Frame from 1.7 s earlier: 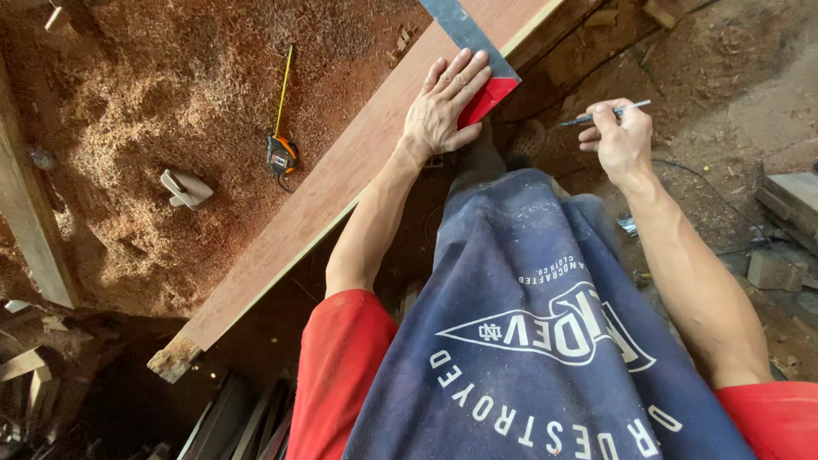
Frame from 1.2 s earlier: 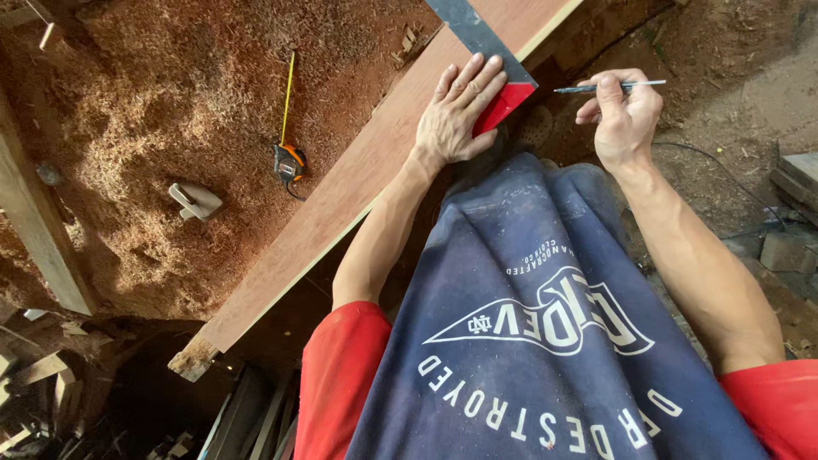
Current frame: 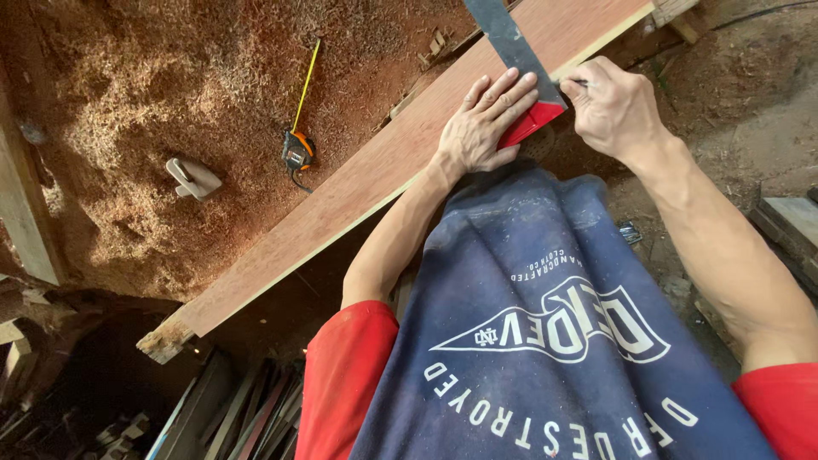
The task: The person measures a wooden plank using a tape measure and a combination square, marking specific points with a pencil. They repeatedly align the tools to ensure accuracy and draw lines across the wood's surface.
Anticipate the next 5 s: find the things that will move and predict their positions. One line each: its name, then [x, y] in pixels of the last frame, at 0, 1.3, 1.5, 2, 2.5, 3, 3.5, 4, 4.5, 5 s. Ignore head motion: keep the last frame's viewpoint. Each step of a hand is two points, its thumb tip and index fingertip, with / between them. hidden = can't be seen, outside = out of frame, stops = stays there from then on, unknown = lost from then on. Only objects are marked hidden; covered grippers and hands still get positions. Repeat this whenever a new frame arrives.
try square with red handle: [518, 54] [522, 69] [520, 64] [515, 48] [523, 54] [547, 48] [546, 41] [544, 29] [555, 36] [569, 24]
dark marking pencil: [578, 84] [635, 117] [639, 104] [575, 35] [602, 98] [651, 116] [657, 95] [612, 14] [643, 88] [674, 113]
left hand: [515, 153]/[535, 90] [519, 156]/[534, 96] [520, 155]/[534, 95] [517, 150]/[537, 87] [522, 153]/[541, 91] [541, 138]/[558, 76] [542, 137]/[560, 75] [542, 136]/[564, 70] [546, 134]/[569, 69] [566, 117]/[582, 52]
right hand: [564, 74]/[573, 80] [626, 105]/[619, 111] [631, 92]/[621, 96] [562, 31]/[559, 34] [589, 89]/[593, 95] [641, 106]/[633, 110] [653, 82]/[640, 86] [603, 9]/[594, 8] [632, 77]/[632, 83] [668, 101]/[657, 107]

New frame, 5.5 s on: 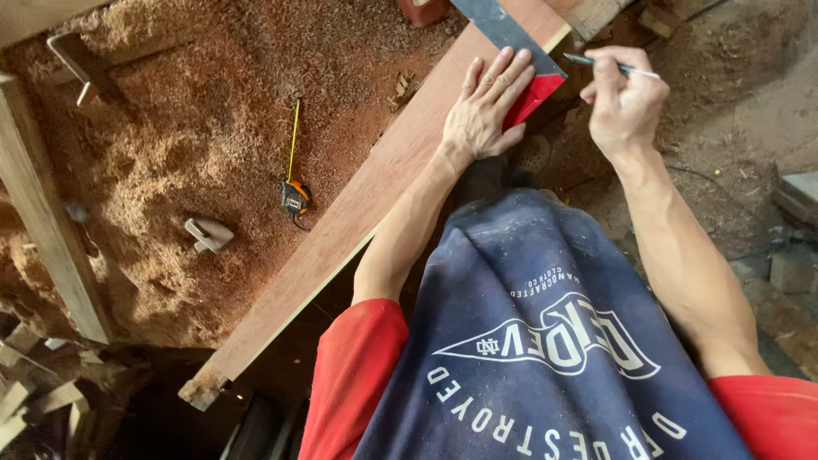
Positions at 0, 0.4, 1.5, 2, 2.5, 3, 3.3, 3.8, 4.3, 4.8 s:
try square with red handle: [514, 38] [503, 24] outside [438, 0] [463, 17] [452, 29] [462, 46] [446, 41] [470, 67] [488, 26]
dark marking pencil: [612, 65] outside hidden hidden hidden hidden hidden hidden [557, 125] [542, 103]
long reddish wooden plank: [394, 174] [394, 174] [375, 196] [432, 178] [439, 166] [428, 151] [396, 195] [386, 188] [384, 170] [378, 161]
left hand: [523, 128]/[529, 63] [522, 128]/[533, 60] [370, 199]/[338, 184] [384, 228]/[358, 210] [403, 230]/[362, 226] [340, 211]/[337, 206] [351, 237]/[343, 232] [339, 241]/[328, 229] [427, 193]/[385, 160] [493, 135]/[508, 55]
right hand: [601, 58]/[595, 54] outside/[519, 1] [622, 32]/[616, 43] [499, 10]/[505, 14] [515, 32]/[524, 43] [509, 52]/[519, 60] [545, 65]/[545, 72] [525, 68]/[528, 73] [524, 119]/[551, 129] [514, 96]/[540, 99]

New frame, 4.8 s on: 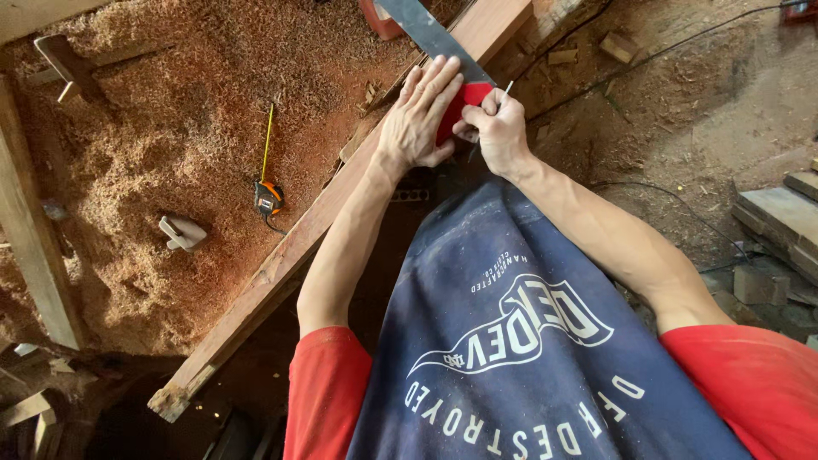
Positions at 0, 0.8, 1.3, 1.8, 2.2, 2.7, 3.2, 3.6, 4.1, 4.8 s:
try square with red handle: [440, 46] [448, 42] [446, 35] outside [338, 97] [257, 280] [243, 307] [235, 304] stops
dark marking pencil: [493, 115] [564, 59] [520, 24] [485, 30] [428, 102] [300, 258] [247, 285] [214, 284] [210, 290] [213, 320]
left hand: [451, 147]/[459, 73] [459, 132]/[461, 65] [460, 127]/[462, 58] [446, 95]/[436, 17] [386, 131]/[353, 116] [289, 313]/[294, 301] [278, 321]/[281, 318] [256, 312]/[259, 306] [241, 305]/[248, 297] [251, 309]/[260, 298]
right hand: [467, 109]/[491, 111] [573, 41]/[558, 50] [497, 21]/[501, 17] [481, 41]/[480, 38] [416, 104]/[417, 99] [291, 261]/[298, 254] [242, 288]/[249, 282] [210, 287]/[216, 282] [206, 292]/[211, 287] [215, 322]/[217, 318]

